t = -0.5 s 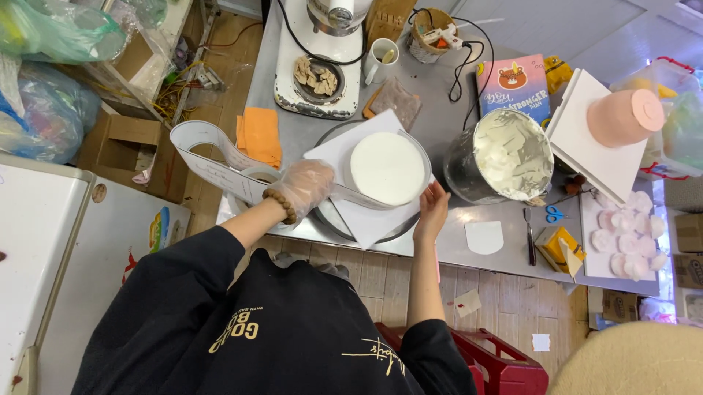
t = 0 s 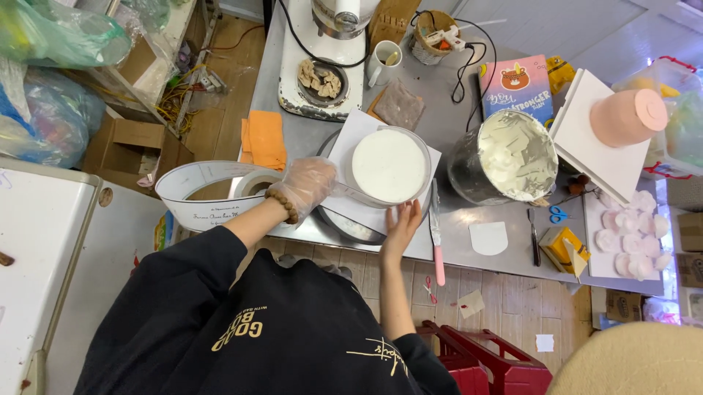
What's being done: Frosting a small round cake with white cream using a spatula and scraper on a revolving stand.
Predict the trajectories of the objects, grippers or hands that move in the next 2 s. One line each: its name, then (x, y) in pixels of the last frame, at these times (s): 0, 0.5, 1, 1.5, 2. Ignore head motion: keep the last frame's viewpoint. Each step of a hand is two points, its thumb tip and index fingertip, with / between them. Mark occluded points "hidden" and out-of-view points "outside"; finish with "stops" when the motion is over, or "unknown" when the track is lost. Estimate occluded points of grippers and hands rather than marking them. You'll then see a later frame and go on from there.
white frosted cake on square board: (388, 167) (382, 166) (380, 170) (373, 175) (377, 179)
printed clear plastic cake collar strip: (225, 203) (229, 182) (230, 186) (244, 186) (253, 180)
left hand: (331, 182)/(327, 187) (328, 168)/(325, 176) (319, 167)/(316, 175) (329, 177)/(325, 185) (320, 198)/(307, 208)
right hand: (409, 205)/(417, 199) (427, 199)/(442, 193) (374, 233)/(407, 217) (394, 224)/(432, 220) (401, 232)/(428, 230)

